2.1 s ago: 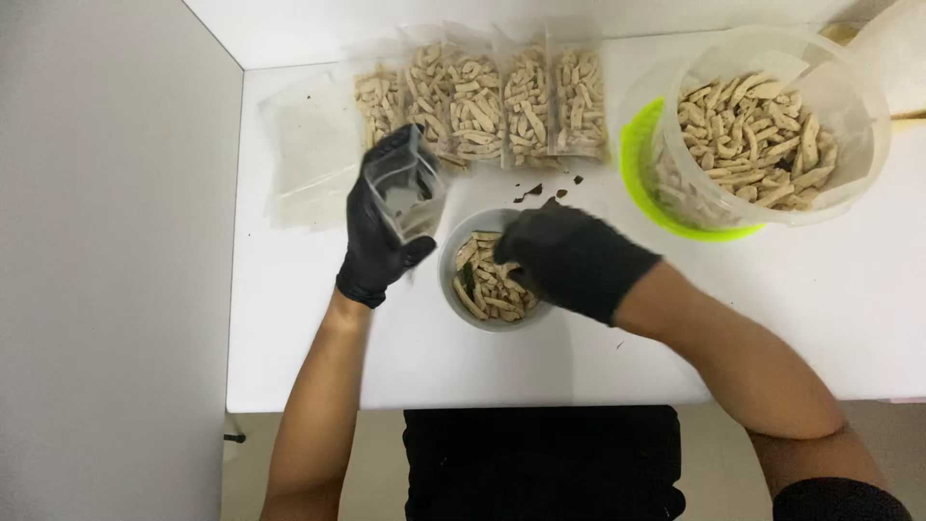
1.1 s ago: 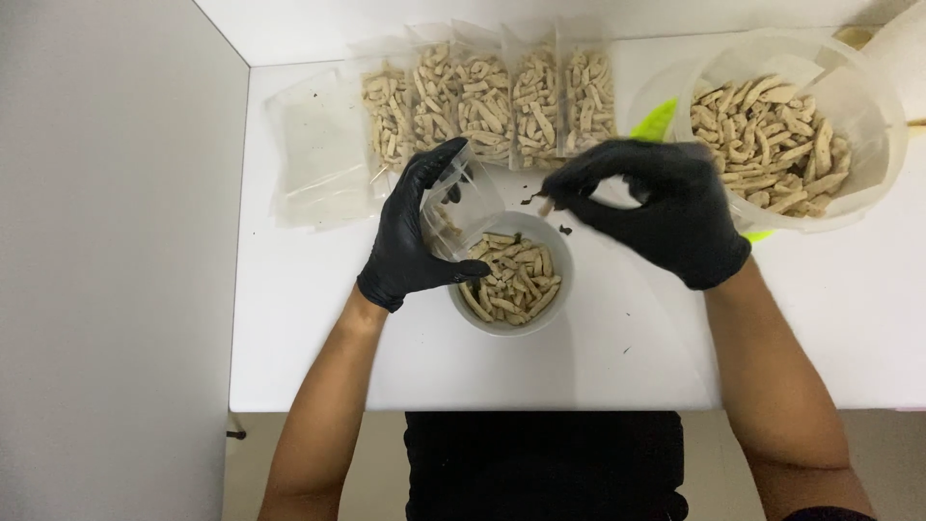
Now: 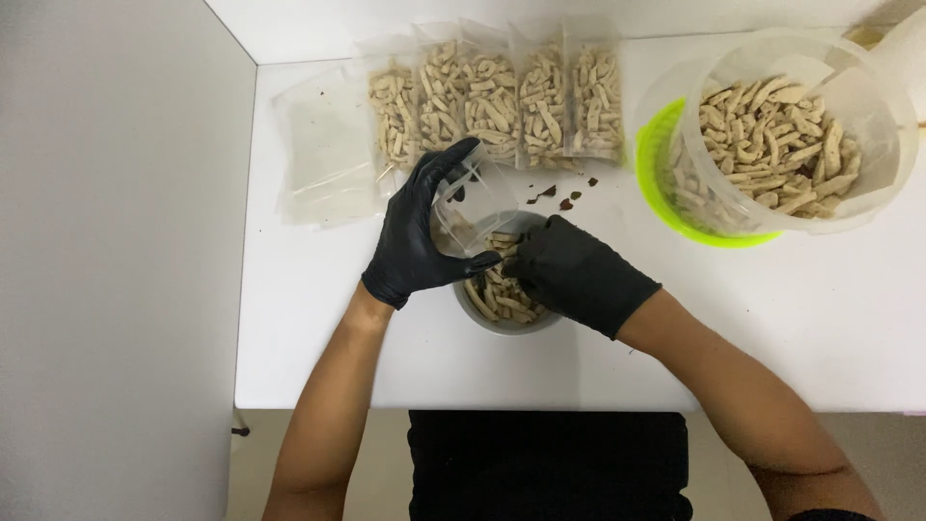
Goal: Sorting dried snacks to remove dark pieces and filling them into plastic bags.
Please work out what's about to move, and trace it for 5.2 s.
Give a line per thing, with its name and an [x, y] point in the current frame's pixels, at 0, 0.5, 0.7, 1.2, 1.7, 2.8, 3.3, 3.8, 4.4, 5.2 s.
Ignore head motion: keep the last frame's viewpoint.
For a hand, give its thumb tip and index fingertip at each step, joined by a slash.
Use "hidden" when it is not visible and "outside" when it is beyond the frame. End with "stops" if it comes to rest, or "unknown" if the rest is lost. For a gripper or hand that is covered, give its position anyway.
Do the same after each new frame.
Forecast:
left hand: [517, 215]/[470, 130] [512, 277]/[486, 157] [512, 274]/[481, 146] [506, 263]/[477, 140] [506, 264]/[479, 139] [499, 254]/[465, 140] [499, 264]/[467, 139] [494, 242]/[452, 132] [499, 255]/[464, 137] [501, 255]/[467, 139]
right hand: [516, 282]/[509, 252] [517, 212]/[520, 202] [515, 217]/[513, 193] [502, 282]/[505, 258] [504, 268]/[499, 235] [497, 292]/[491, 236] [518, 258]/[521, 254] [532, 222]/[535, 216] [481, 276]/[479, 235] [553, 210]/[560, 188]

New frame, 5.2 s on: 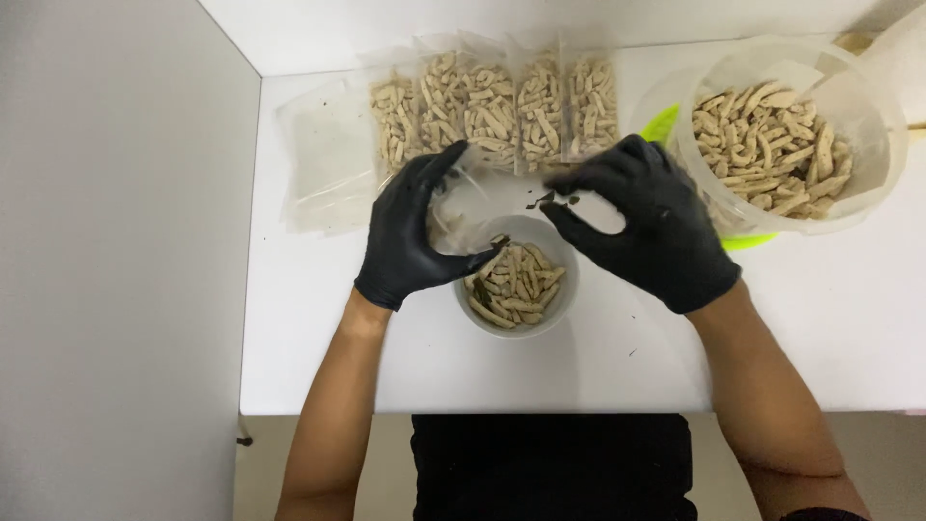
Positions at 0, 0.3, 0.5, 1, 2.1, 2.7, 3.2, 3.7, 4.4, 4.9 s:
clear plastic bag: [466, 211] [470, 211] [467, 211] [480, 220] [470, 217] [450, 201] [462, 209] [456, 206] [457, 209] [479, 217]
left hand: [500, 258]/[465, 146] [499, 258]/[468, 148] [499, 257]/[465, 144] [507, 275]/[483, 157] [496, 273]/[470, 151] [490, 242]/[444, 139] [495, 254]/[456, 145] [493, 240]/[453, 135] [500, 247]/[454, 147] [510, 267]/[479, 155]
right hand: [549, 213]/[556, 192] [496, 274]/[497, 250] [492, 277]/[492, 241] [540, 215]/[547, 187] [534, 210]/[539, 187] [509, 268]/[511, 252] [527, 232]/[533, 212] [522, 208]/[520, 189] [522, 239]/[514, 186] [525, 204]/[531, 186]

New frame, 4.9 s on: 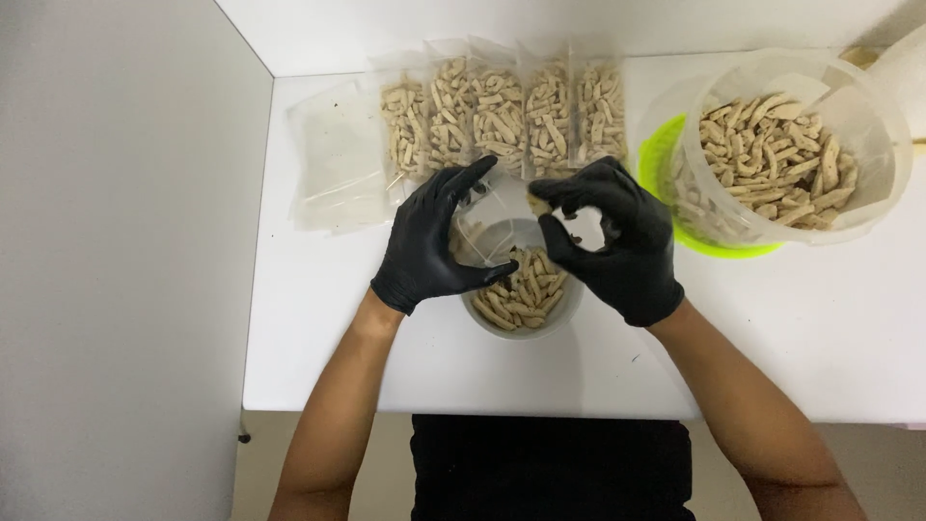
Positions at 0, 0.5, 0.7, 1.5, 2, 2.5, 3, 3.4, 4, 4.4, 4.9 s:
clear plastic bag: [489, 221] [492, 227] [493, 227] [473, 212] [478, 214] [483, 220] [488, 205] [498, 209] [455, 193] [466, 204] [485, 225]
left hand: [518, 271]/[491, 160] [514, 276]/[495, 165] [516, 277]/[498, 164] [512, 251]/[473, 146] [512, 264]/[482, 151] [513, 266]/[486, 153] [514, 268]/[474, 134] [503, 270]/[483, 147] [499, 243]/[449, 140] [505, 252]/[458, 140] [517, 276]/[488, 157]
right hand: [535, 210]/[542, 192] [518, 223]/[526, 199] [525, 216]/[531, 195] [501, 262]/[499, 227] [559, 202]/[568, 176] [509, 265]/[496, 229] [512, 239]/[507, 237] [507, 237]/[513, 226] [512, 258]/[519, 254] [523, 258]/[537, 249] [526, 226]/[515, 217]

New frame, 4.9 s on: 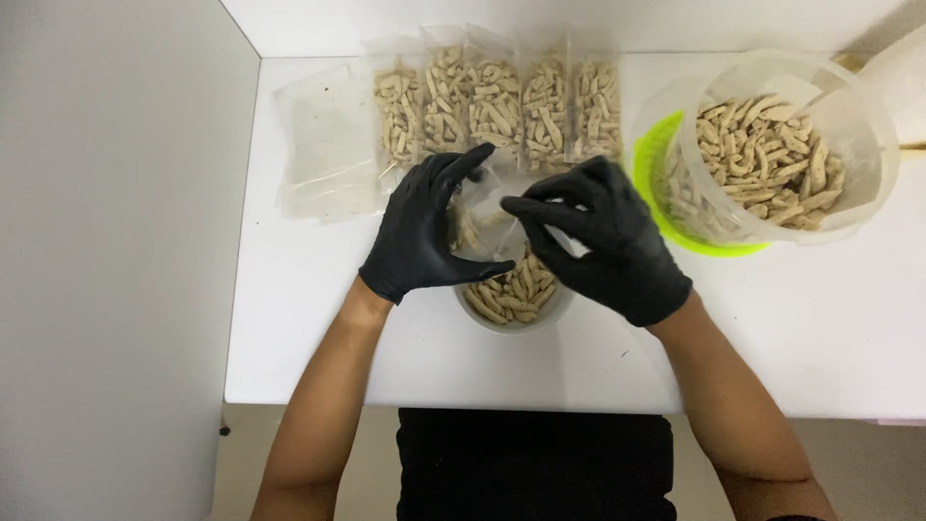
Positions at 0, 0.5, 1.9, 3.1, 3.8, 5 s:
clear plastic bag: [483, 216] [481, 203] [487, 213] [481, 207] [479, 207] [391, 178]
left hand: [514, 268]/[489, 146] [507, 259]/[478, 133] [512, 269]/[494, 150] [510, 262]/[488, 140] [507, 254]/[479, 135] [424, 195]/[373, 117]
right hand: [526, 217]/[516, 208] [496, 260]/[501, 242] [530, 222]/[544, 194] [551, 192]/[562, 169] [501, 257]/[514, 233] [554, 188]/[555, 171]

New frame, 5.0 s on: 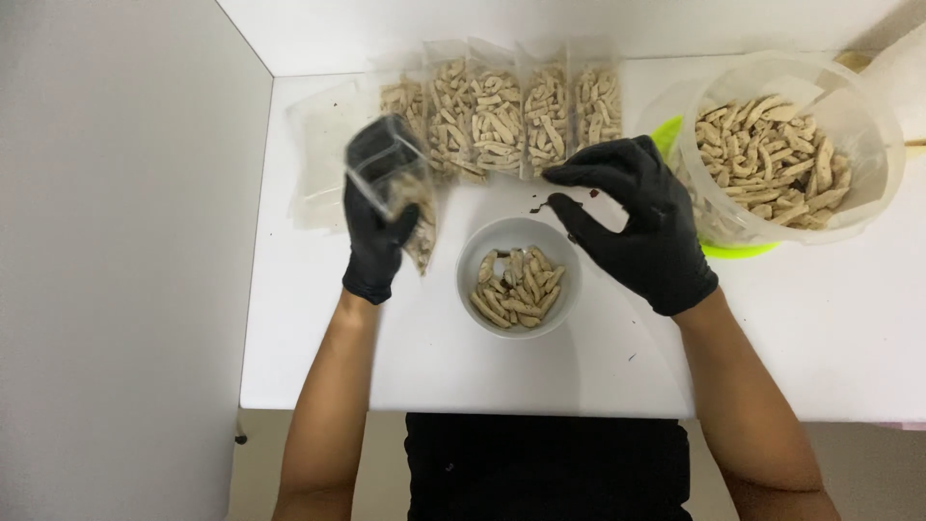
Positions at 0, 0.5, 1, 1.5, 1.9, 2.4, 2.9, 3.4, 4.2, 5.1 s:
clear plastic bag: [395, 188] [420, 189] [431, 191] [482, 216] [486, 222] [467, 207] [473, 212] [485, 219] [474, 212] [473, 211]
left hand: [428, 203]/[378, 130] [464, 209]/[424, 134] [467, 222]/[434, 144] [514, 264]/[487, 156] [514, 273]/[500, 162] [501, 243]/[472, 157] [505, 250]/[473, 149] [514, 263]/[490, 157] [492, 204]/[476, 138] [507, 260]/[475, 150]
right hand: [553, 193]/[553, 177] [543, 205]/[543, 189] [513, 258]/[518, 253] [529, 248]/[536, 243] [504, 239]/[504, 227] [494, 269]/[505, 241] [502, 265]/[502, 239] [504, 232]/[506, 207] [502, 276]/[504, 237] [501, 268]/[490, 230]

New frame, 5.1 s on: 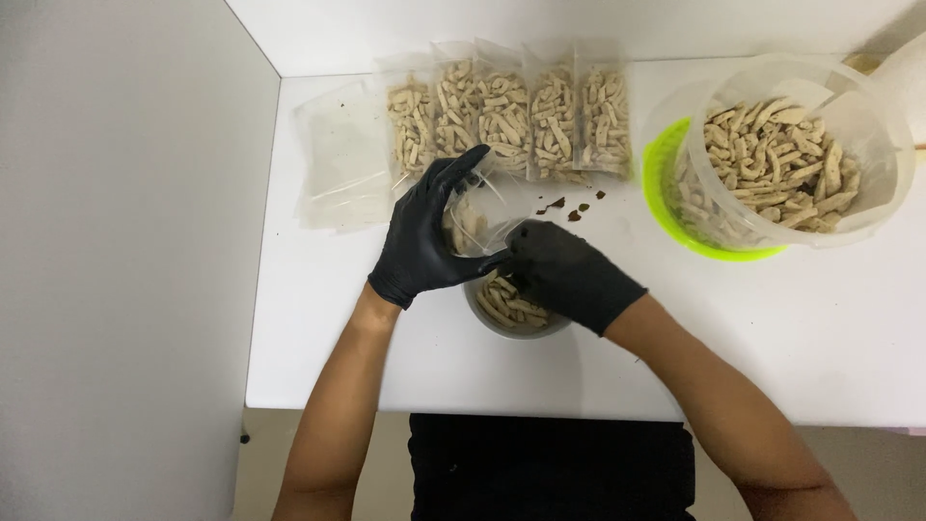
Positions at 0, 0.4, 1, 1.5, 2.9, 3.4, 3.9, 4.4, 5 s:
clear plastic bag: [483, 211] [498, 224] [479, 206] [481, 206] [482, 212] [483, 212] [466, 203] [475, 210] [493, 222]
left hand: [516, 260]/[486, 151] [522, 277]/[506, 166] [515, 248]/[477, 147] [518, 247]/[481, 151] [517, 262]/[480, 151] [516, 259]/[480, 149] [494, 248]/[457, 147] [516, 248]/[476, 154] [522, 266]/[501, 160]
right hand: [508, 269]/[497, 231] [538, 227]/[541, 205] [517, 283]/[515, 267] [504, 287]/[501, 263] [521, 266]/[533, 251] [527, 260]/[531, 244] [533, 207]/[547, 186] [524, 267]/[524, 239] [523, 232]/[528, 214]

